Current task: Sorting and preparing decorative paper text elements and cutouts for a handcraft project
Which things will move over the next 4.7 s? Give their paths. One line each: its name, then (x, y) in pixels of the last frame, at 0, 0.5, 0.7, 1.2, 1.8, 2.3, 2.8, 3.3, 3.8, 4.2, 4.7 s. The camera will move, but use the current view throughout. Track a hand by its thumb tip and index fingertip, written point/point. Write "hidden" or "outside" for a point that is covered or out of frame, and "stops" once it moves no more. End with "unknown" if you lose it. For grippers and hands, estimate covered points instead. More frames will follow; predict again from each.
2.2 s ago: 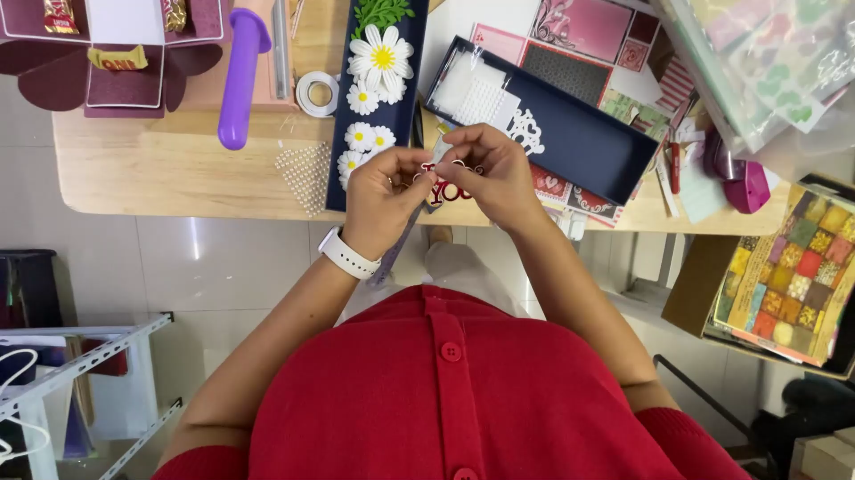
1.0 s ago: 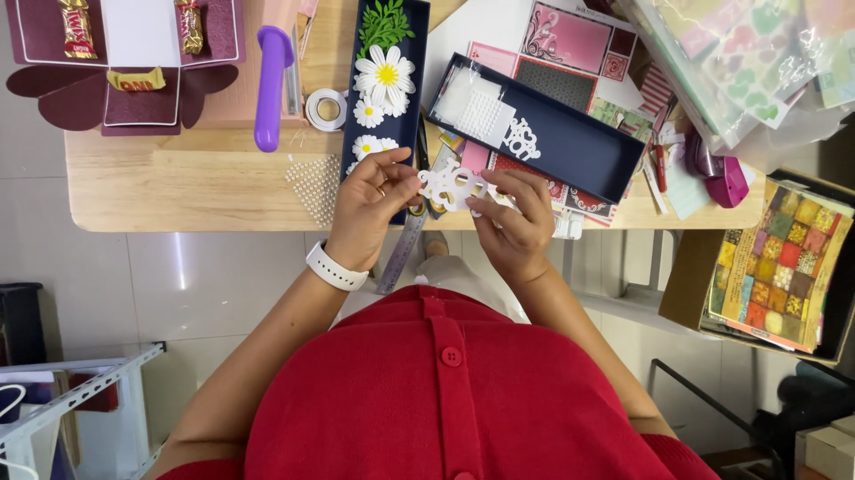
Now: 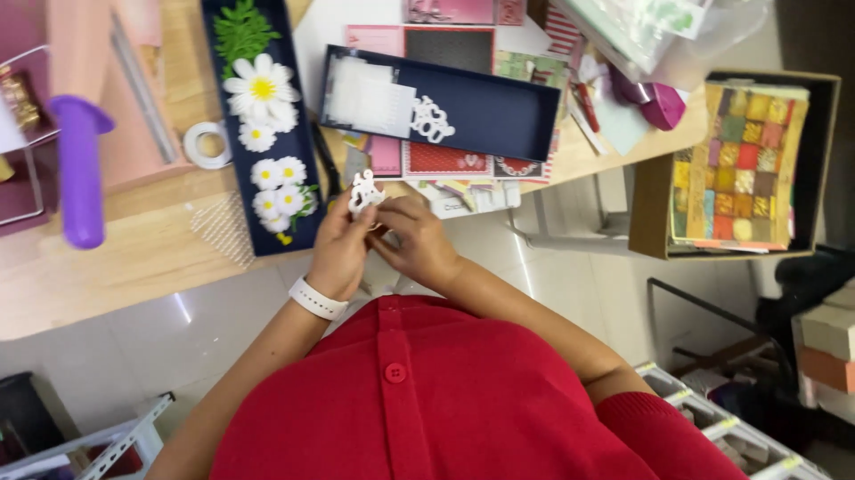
I love you paper cutout, red front and white back: (365, 195) (407, 200) (434, 184) (411, 185) (392, 179) (398, 170) (399, 170) (390, 162) (389, 166) (386, 166) (375, 173)
red curved-tip tweezers: (585, 105) (583, 99) (607, 104) (546, 93) (415, 105) (414, 102) (415, 103) (445, 118) (425, 151) (416, 152) (412, 164)
left hand: (375, 205)/(370, 177) (413, 195)/(413, 193) (439, 184)/(436, 182) (414, 188)/(407, 171) (400, 183)/(400, 179) (401, 175)/(401, 174) (400, 174)/(402, 173) (381, 162)/(380, 156) (374, 162)/(383, 152) (374, 163)/(381, 152) (375, 173)/(374, 163)
right hand: (365, 231)/(368, 219) (576, 106)/(587, 103) (595, 121)/(607, 120) (540, 105)/(542, 86) (418, 110)/(411, 104) (418, 106)/(413, 100) (418, 107)/(417, 104) (446, 130)/(441, 123) (429, 158)/(419, 152) (423, 160)/(411, 153) (414, 165)/(405, 156)

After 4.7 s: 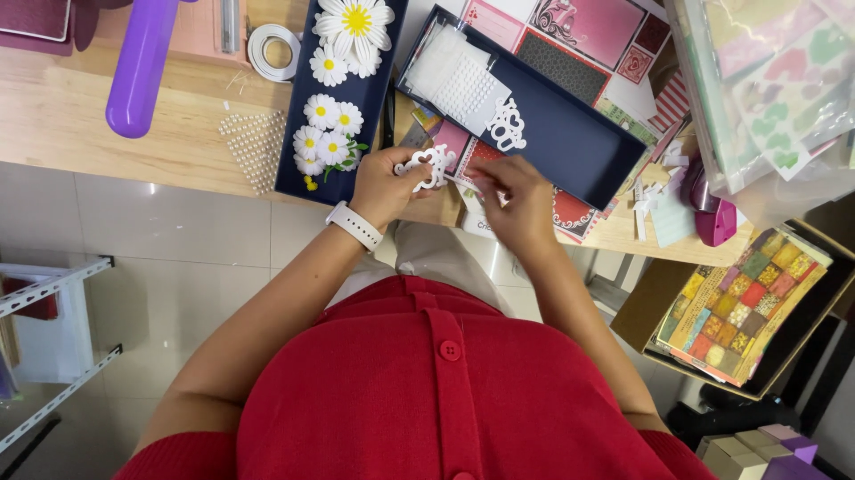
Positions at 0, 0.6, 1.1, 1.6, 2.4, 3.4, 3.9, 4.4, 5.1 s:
I love you paper cutout, red front and white back: (429, 165) (422, 154) (459, 120) (466, 113) (445, 119) (450, 117) (449, 114) (468, 115) (464, 122)
red curved-tip tweezers: (478, 184) (498, 124) (506, 132) (499, 139) (491, 137) (508, 117) (516, 122) (513, 119) (512, 115)
left hand: (430, 167)/(432, 154) (407, 148)/(417, 143) (445, 107)/(461, 106) (451, 104)/(467, 99) (443, 122)/(453, 105) (446, 102)/(451, 102) (439, 104)/(451, 100) (456, 107)/(469, 103) (453, 115)/(469, 108)
right hand: (471, 178)/(468, 165) (496, 128)/(493, 119) (504, 132)/(501, 127) (498, 140)/(496, 129) (483, 141)/(483, 128) (505, 121)/(504, 113) (513, 127)/(511, 119) (514, 126)/(512, 117) (510, 120)/(507, 109)

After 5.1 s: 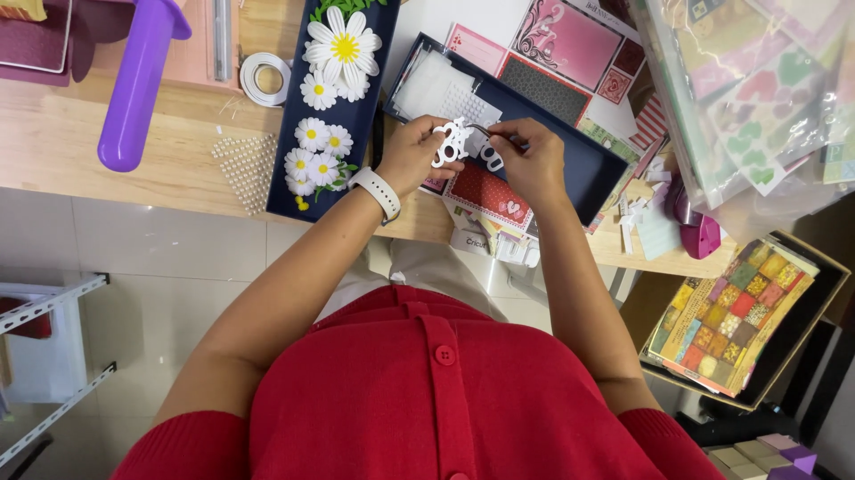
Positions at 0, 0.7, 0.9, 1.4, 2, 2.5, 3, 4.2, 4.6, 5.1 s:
red curved-tip tweezers: (497, 135) (494, 132) (494, 132) (507, 123) (494, 135) (494, 139) (483, 137) stops
right hand: (496, 139)/(492, 129) (493, 136)/(490, 125) (493, 134)/(490, 124) (505, 129)/(505, 118) (494, 139)/(492, 131) (491, 143)/(490, 137) (480, 137)/(476, 129) stops

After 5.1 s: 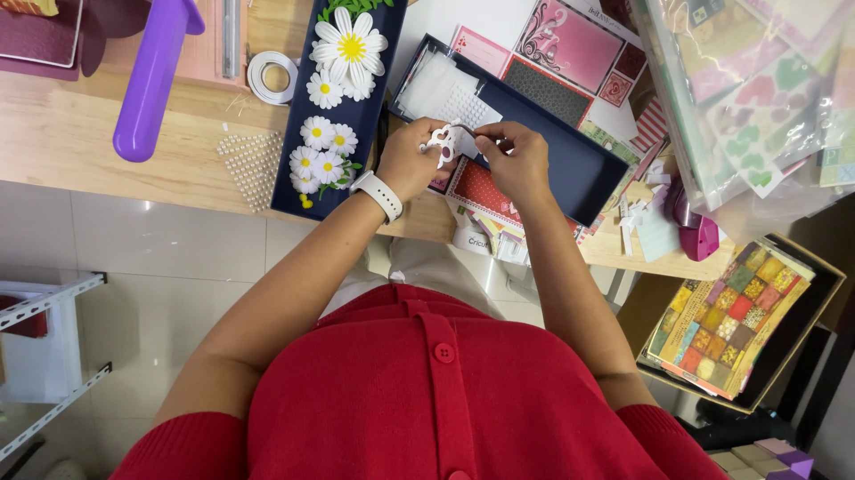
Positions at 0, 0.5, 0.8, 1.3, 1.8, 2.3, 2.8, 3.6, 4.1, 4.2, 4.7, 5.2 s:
red curved-tip tweezers: (482, 137) (500, 132) (494, 141) (491, 140) (493, 144) (477, 143) (476, 142) (503, 132) (498, 136) (497, 137) (501, 138) (490, 147)
left hand: (435, 146)/(449, 129) (428, 145)/(440, 125) (422, 144)/(432, 121) (431, 138)/(446, 120) (431, 140)/(446, 122) (439, 145)/(454, 127) (437, 145)/(453, 128) (425, 129)/(442, 115) stops
right hand: (482, 139)/(479, 130) (499, 137)/(498, 127) (493, 144)/(490, 134) (491, 144)/(489, 136) (493, 148)/(492, 142) (474, 143)/(469, 135) (470, 142)/(466, 133) (506, 140)/(507, 132) (497, 143)/(499, 136) (495, 143)/(498, 136) (499, 143)/(498, 137) (490, 150)/(487, 142)

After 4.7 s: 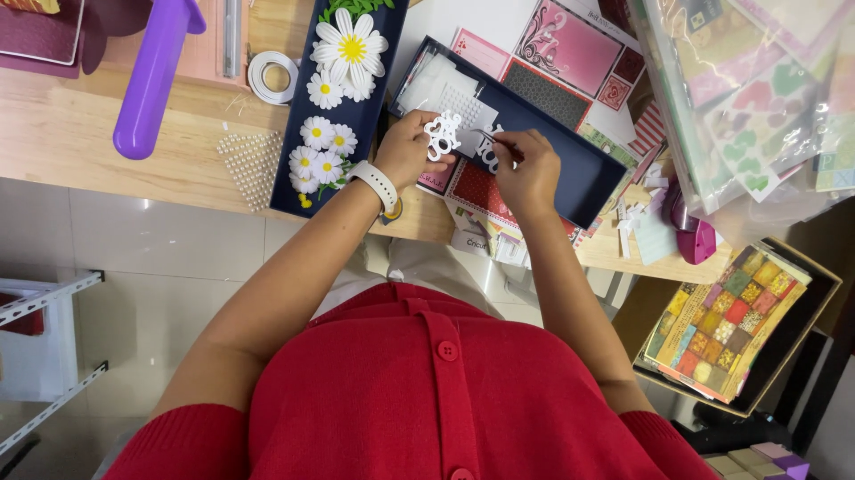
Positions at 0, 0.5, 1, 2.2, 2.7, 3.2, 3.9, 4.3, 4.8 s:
red curved-tip tweezers: (498, 140) (488, 149) (488, 149) (485, 152) (507, 139) (496, 133) (492, 135) (492, 142) (482, 138)
right hand: (497, 145)/(496, 139) (488, 152)/(485, 143) (488, 153)/(484, 145) (489, 159)/(485, 149) (505, 147)/(507, 137) (497, 139)/(499, 131) (491, 138)/(491, 134) (491, 145)/(491, 140) (482, 141)/(480, 133)

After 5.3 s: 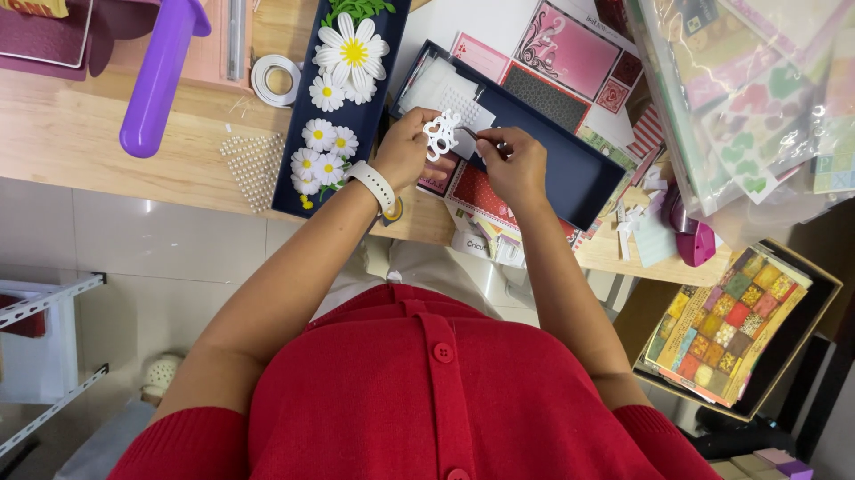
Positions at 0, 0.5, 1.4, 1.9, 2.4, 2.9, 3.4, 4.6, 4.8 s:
I love you paper cutout, red front and white back: (441, 133) (427, 132) (424, 131) (413, 118) (421, 116) (420, 117) (412, 120) (429, 117) (427, 122)
red curved-tip tweezers: (484, 140) (506, 129) (491, 134) (500, 140) (471, 156) (466, 155) (503, 132) (503, 145) (492, 145)
left hand: (422, 134)/(443, 119) (415, 132)/(428, 115) (422, 126)/(413, 132) (416, 125)/(405, 133) (425, 125)/(412, 134) (424, 125)/(411, 134) (414, 126)/(403, 134) (428, 122)/(430, 121) (428, 123)/(427, 119)
right hand: (484, 141)/(480, 133) (507, 135)/(509, 126) (490, 137)/(491, 132) (495, 144)/(496, 137) (468, 159)/(467, 150) (466, 157)/(465, 148) (502, 138)/(505, 129) (496, 147)/(498, 138) (489, 153)/(491, 142)

